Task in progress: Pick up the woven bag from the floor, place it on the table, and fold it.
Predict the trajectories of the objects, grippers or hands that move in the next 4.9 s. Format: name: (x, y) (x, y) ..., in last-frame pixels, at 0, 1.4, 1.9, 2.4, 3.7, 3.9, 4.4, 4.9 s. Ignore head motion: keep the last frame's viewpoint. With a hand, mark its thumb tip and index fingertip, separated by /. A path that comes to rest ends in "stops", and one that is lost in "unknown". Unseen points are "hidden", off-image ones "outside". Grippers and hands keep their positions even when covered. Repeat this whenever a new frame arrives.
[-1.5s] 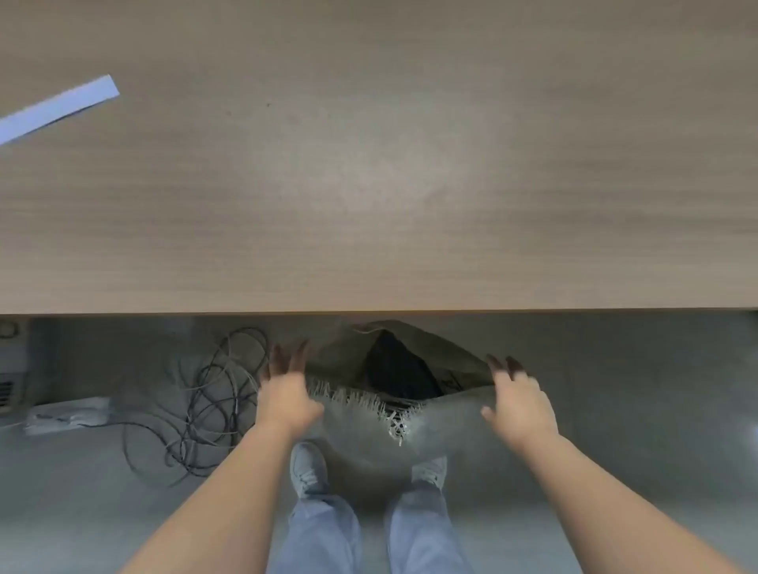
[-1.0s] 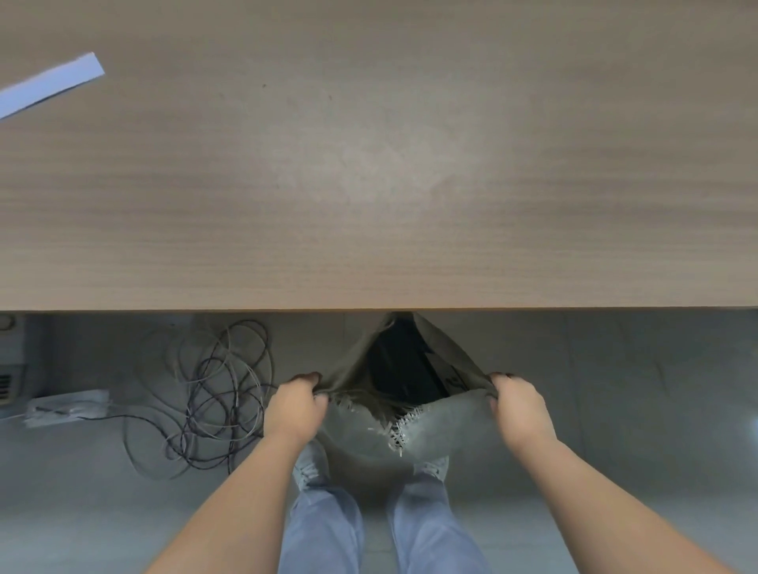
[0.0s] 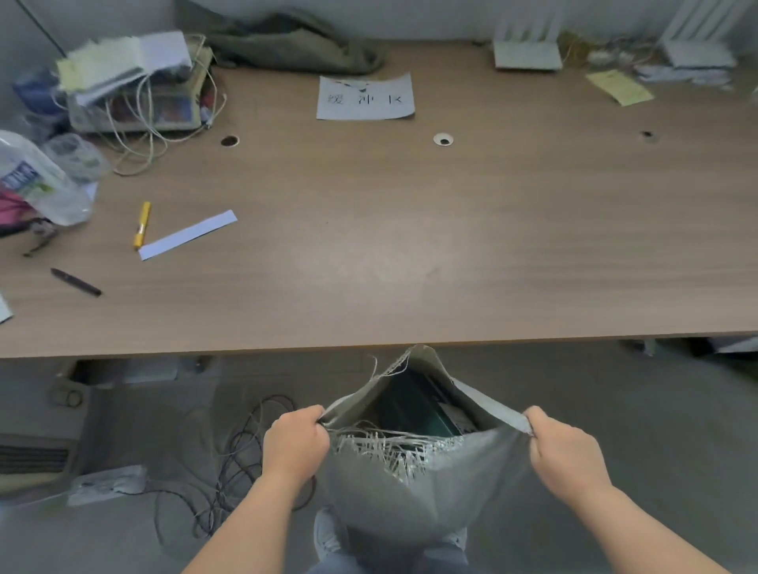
gray-green woven bag: (417, 467) (392, 286) outside outside outside outside outside (403, 24)
left hand: (310, 430)/(313, 436) outside/(42, 11) outside outside outside outside (385, 84)/(365, 70) (343, 60)/(345, 56)
right hand: (539, 436)/(533, 435) outside unknown

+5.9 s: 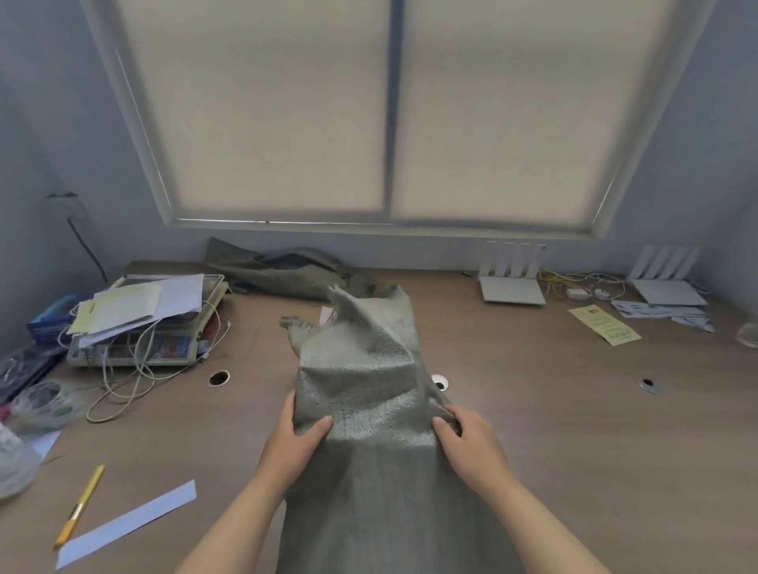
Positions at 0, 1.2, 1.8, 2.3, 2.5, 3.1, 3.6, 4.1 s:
gray-green woven bag: (379, 444) (391, 476) (390, 472) (392, 455) (391, 451) (377, 420) (380, 390) (377, 385)
left hand: (333, 418)/(306, 390) (318, 520)/(311, 517) (288, 486)/(290, 466) (289, 456)/(294, 431) (274, 429)/(281, 451) (260, 393)/(263, 408) (268, 365)/(259, 343) (248, 348)/(248, 344)
right hand: (438, 418)/(434, 421) (477, 565)/(492, 540) (488, 537)/(503, 507) (492, 570)/(496, 473) (497, 532)/(502, 463) (486, 480)/(492, 453) (511, 359)/(511, 363) (524, 344)/(520, 330)

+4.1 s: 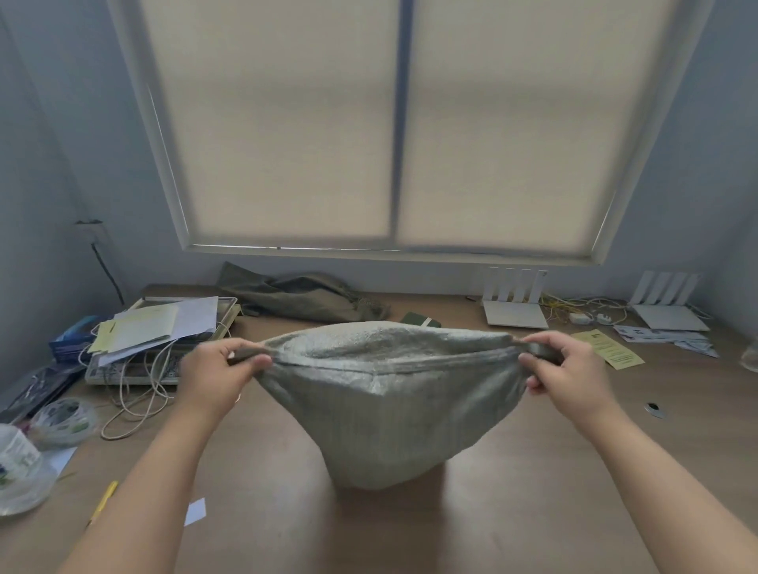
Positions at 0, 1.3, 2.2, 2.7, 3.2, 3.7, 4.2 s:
gray-green woven bag: (388, 396) (392, 378) (399, 388) (404, 398) (410, 391) (407, 398) (410, 340)
left hand: (269, 361)/(271, 356) (277, 291)/(266, 307) (246, 266)/(238, 310) (313, 375)/(305, 359) (289, 310)/(294, 318) (303, 360)/(301, 354) (284, 311)/(284, 312)
right hand: (524, 359)/(520, 346) (510, 325)/(511, 314) (534, 290)/(538, 297) (508, 318)/(505, 320) (537, 289)/(522, 299) (508, 362)/(499, 356) (520, 291)/(518, 288)

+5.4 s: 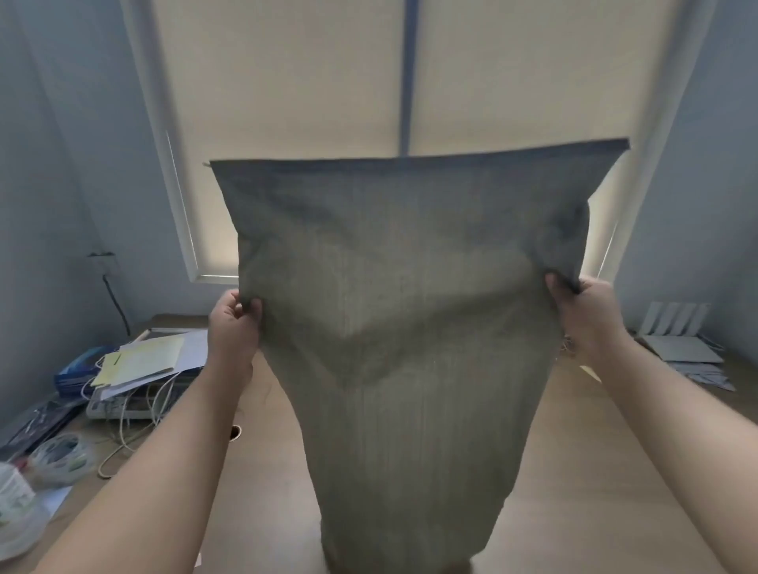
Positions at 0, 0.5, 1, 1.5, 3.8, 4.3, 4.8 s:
gray-green woven bag: (409, 343) (422, 345) (415, 320) (421, 333) hidden hidden (418, 298)
left hand: (257, 299)/(262, 298) (266, 285)/(274, 285) (243, 225)/(251, 219) (227, 246)/(250, 231) unknown
right hand: (547, 273)/(542, 289) (540, 287)/(544, 297) (552, 207)/(560, 218) (548, 198)/(552, 202) unknown

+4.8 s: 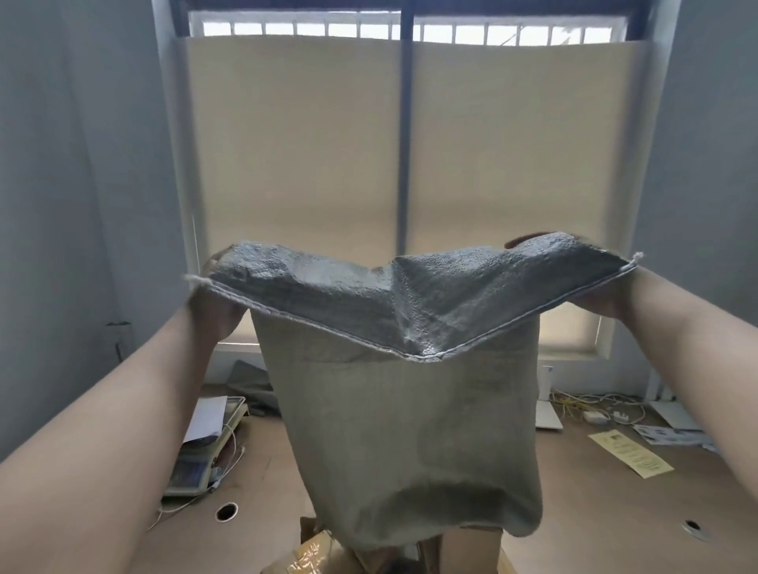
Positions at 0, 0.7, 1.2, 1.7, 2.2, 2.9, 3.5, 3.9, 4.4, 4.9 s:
gray-green woven bag: (409, 373) (412, 328) (414, 338) (421, 369) (419, 373) (428, 371) (456, 381) (450, 382) (441, 397) (459, 410)
left hand: (236, 256)/(258, 257) (240, 229)/(248, 247) (230, 212)/(216, 196) (243, 240)/(248, 220) (247, 228)/(245, 224) (240, 206)/(234, 211) (281, 298)/(285, 264) (282, 276)/(285, 262) (270, 268)/(270, 263) (277, 329)/(298, 295)
right hand: (527, 264)/(508, 250) (553, 216)/(556, 233) (563, 196)/(589, 165) (572, 223)/(564, 208) (581, 241)/(577, 232) (583, 187)/(581, 201) (580, 213)/(571, 218) (601, 219)/(599, 237) (582, 302)/(557, 256) (582, 291)/(565, 265)

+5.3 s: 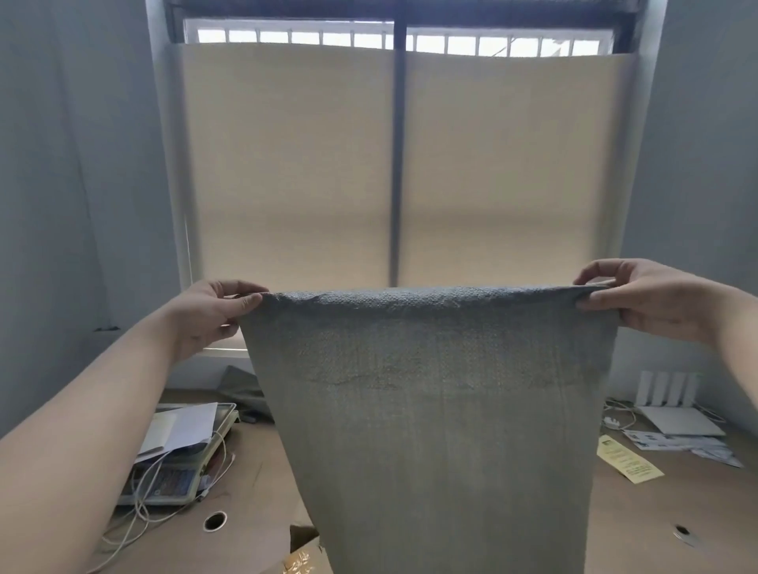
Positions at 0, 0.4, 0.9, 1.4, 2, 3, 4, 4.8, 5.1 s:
gray-green woven bag: (441, 420) (430, 416) (440, 388) (446, 400) (454, 406) (447, 409) (430, 385) (429, 441) (443, 422)
left hand: (264, 300)/(270, 296) (260, 304)/(266, 290) (250, 251)/(247, 259) (255, 246)/(259, 258) (290, 294)/(295, 295) (277, 308)/(277, 286) (266, 278)/(263, 286) (268, 298)/(269, 318) (275, 352)/(285, 343)
right hand: (599, 320)/(575, 293) (573, 303)/(560, 283) (598, 232)/(579, 241) (596, 229)/(590, 241) (598, 229)/(589, 251) (570, 278)/(582, 265) (579, 283)/(577, 279) (562, 304)/(545, 307) (577, 283)/(568, 303)

